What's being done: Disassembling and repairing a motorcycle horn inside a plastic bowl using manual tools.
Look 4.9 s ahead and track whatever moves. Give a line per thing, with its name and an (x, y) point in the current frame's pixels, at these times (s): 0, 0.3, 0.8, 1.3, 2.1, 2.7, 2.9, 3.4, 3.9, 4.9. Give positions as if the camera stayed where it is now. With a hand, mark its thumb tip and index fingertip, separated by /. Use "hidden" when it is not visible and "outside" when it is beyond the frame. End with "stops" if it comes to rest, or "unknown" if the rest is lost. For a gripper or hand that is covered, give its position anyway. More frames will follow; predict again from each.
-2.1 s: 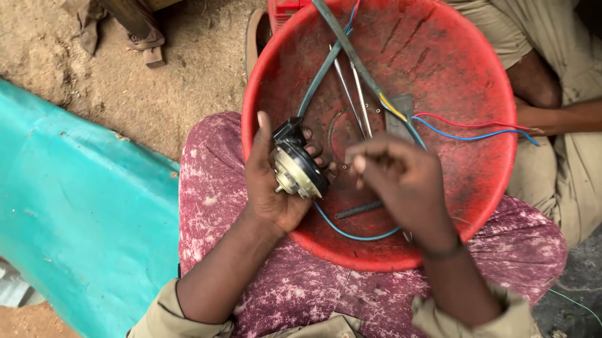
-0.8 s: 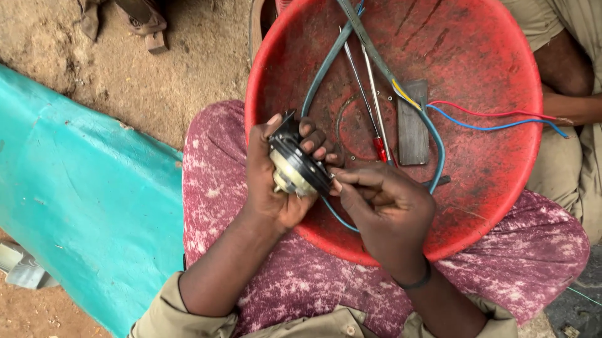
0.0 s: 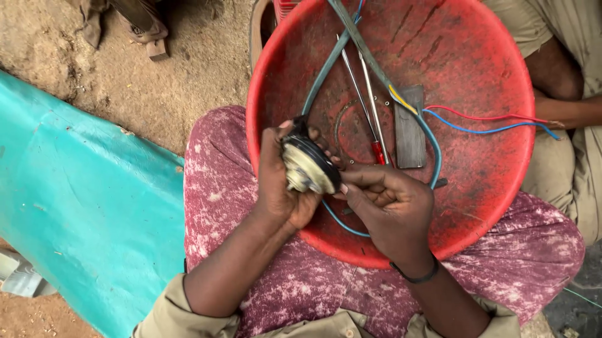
black and brass motorcycle horn: (309, 162) (308, 159) (310, 157) (335, 144) (339, 142) (349, 114) (349, 114) (345, 120) (348, 132) (353, 152)
left hand: (274, 119)/(302, 126) (281, 120)/(310, 129) (273, 117)/(301, 122) (293, 119)/(334, 121) (323, 126)/(339, 125) (344, 145)/(347, 150) (328, 140)/(337, 145) (307, 135)/(319, 134) (299, 124)/(334, 125) (338, 148)/(346, 120)
right hand: (346, 186)/(347, 173) (347, 184)/(348, 160) (341, 192)/(345, 156) (359, 167)/(354, 158) (376, 159)/(366, 161) (398, 133)/(391, 136) (413, 125)/(404, 128) (343, 128)/(365, 98) (357, 155)/(356, 133) (377, 133)/(367, 129)

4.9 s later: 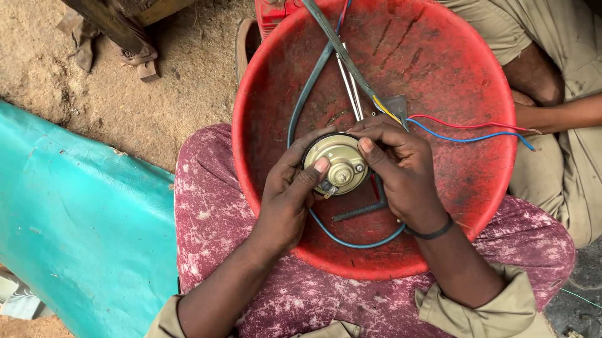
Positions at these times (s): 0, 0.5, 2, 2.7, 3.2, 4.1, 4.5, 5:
black and brass motorcycle horn: (335, 164) (329, 167) (324, 163) (340, 174) (350, 174) (352, 175) (350, 174) (318, 156)
left hand: (323, 160)/(331, 131) (320, 160)/(324, 135) (302, 145)/(311, 131) (336, 165)/(341, 143) (346, 170)/(348, 147) (341, 168)/(344, 145) (340, 165)/(342, 142) (296, 148)/(295, 128)
right hand: (362, 143)/(352, 139) (354, 160)/(341, 139) (375, 169)/(372, 161) (374, 145)/(369, 135) (370, 148)/(363, 142) (371, 152)/(361, 155) (366, 166)/(359, 149) (352, 179)/(352, 166)

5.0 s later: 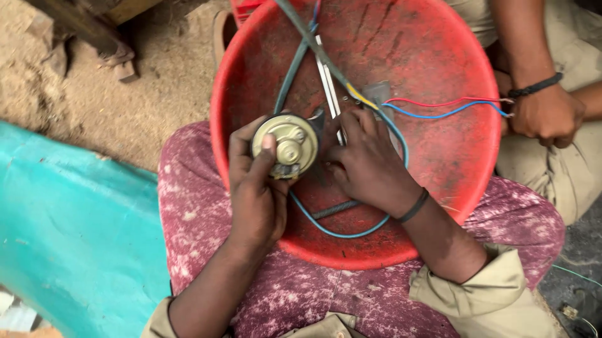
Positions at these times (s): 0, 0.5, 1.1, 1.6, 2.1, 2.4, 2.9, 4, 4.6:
black and brass motorcycle horn: (286, 146) (300, 161) (311, 181) (316, 183) (318, 190) stops
left hand: (268, 139)/(268, 119) (284, 148)/(296, 130) (309, 166)/(316, 153) (321, 174)/(323, 159) (323, 175)/(327, 164) (325, 175)/(329, 166) (325, 177)/(330, 166) (327, 178)/(331, 170) (317, 175)/(328, 166)
right hand: (333, 168)/(332, 155) (324, 162)/(316, 147) (344, 156)/(341, 148) (336, 173)/(333, 158) (339, 180)/(334, 167) (341, 181)/(337, 168) (342, 181)/(339, 167) (347, 184)/(340, 171) (349, 195)/(339, 174)

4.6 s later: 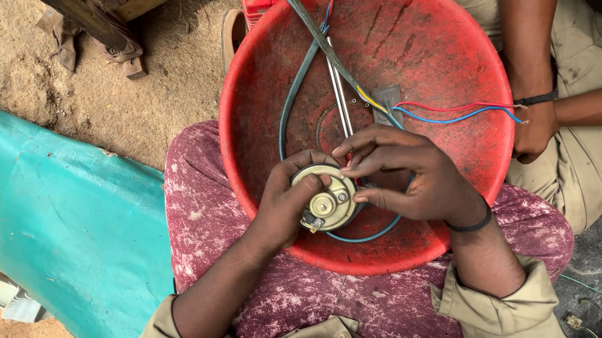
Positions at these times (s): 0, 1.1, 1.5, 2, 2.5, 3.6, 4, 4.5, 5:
black and brass motorcycle horn: (324, 197) (315, 192) (315, 192) (278, 155) (279, 154) (325, 170) (326, 170) (320, 171) (314, 169)
left hand: (325, 180)/(337, 170) (305, 173)/(325, 162) (307, 175)/(324, 163) (249, 145)/(262, 130) (252, 150)/(260, 130) (316, 178)/(309, 148) (333, 178)/(313, 157) stops
right hand: (358, 201)/(349, 180) (348, 216)/(342, 178) (348, 213)/(336, 167) (342, 151)/(334, 139) (363, 112)/(359, 104) (383, 109)/(385, 101) (339, 167)/(332, 156) (332, 167)/(332, 159) (328, 167)/(328, 157)

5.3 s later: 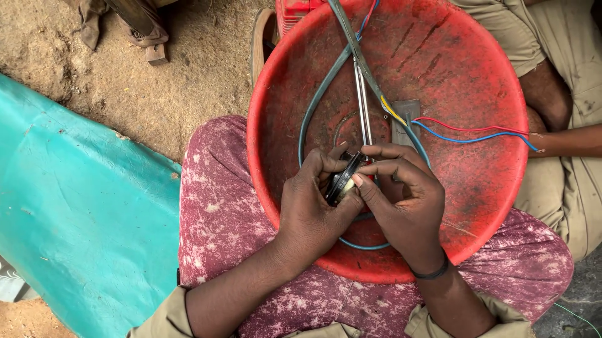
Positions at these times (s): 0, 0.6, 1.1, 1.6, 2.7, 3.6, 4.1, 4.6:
black and brass motorcycle horn: (344, 178) (350, 176) (349, 178) (350, 179) (347, 179) (355, 186) (383, 175) (448, 174)
left hand: (360, 188)/(344, 170) (364, 186)/(347, 167) (365, 188)/(347, 168) (369, 188)/(347, 170) (363, 189)/(345, 168) (369, 192)/(354, 172) (394, 187)/(374, 169) (459, 189)/(435, 169)
right hand: (359, 178)/(362, 168) (364, 179)/(366, 169) (363, 178)/(364, 170) (363, 176)/(365, 168) (359, 177)/(361, 168) (371, 177)/(346, 151) (399, 172)/(402, 162) (466, 170)/(470, 160)

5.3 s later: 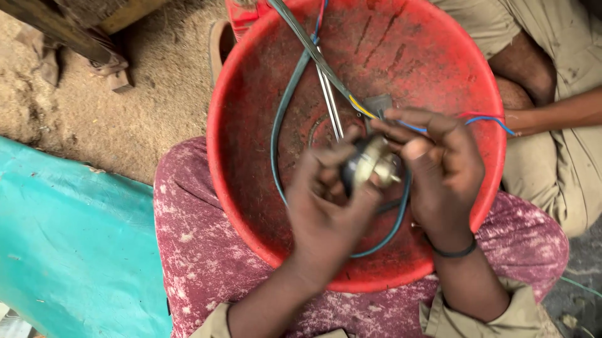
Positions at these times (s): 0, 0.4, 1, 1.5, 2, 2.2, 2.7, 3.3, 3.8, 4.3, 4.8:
black and brass motorcycle horn: (371, 166) (328, 146) (296, 167) (314, 182) (317, 193) (317, 191) (324, 198) (318, 199) (324, 215) (311, 201) (313, 198)
red-handled screwdriver: (336, 133) (336, 133) (336, 133) (350, 137) (338, 139) (338, 154) (358, 173) (298, 130) (369, 142) (336, 166) (346, 156)
T-handle socket wrench: (340, 133) (340, 133) (365, 136) (358, 136) (344, 142) (342, 148) (359, 153) (282, 125) (371, 134) (356, 148) (343, 151)
left hand: (373, 178)/(352, 154) (291, 144)/(300, 127) (252, 126)/(299, 128) (264, 159)/(304, 143) (289, 164)/(312, 149) (285, 162)/(313, 150) (295, 172)/(322, 159) (280, 156)/(307, 155) (317, 167)/(329, 162) (295, 151)/(309, 153) (298, 153)/(312, 148)
right hand: (400, 138)/(395, 136) (391, 141)/(390, 136) (353, 187)/(367, 173) (362, 180)/(360, 162) (343, 194)/(344, 157) (348, 207)/(341, 166) (347, 199)/(366, 148) (338, 214)/(328, 173) (372, 190)/(368, 165) (371, 177)/(363, 154) (363, 181)/(368, 175)

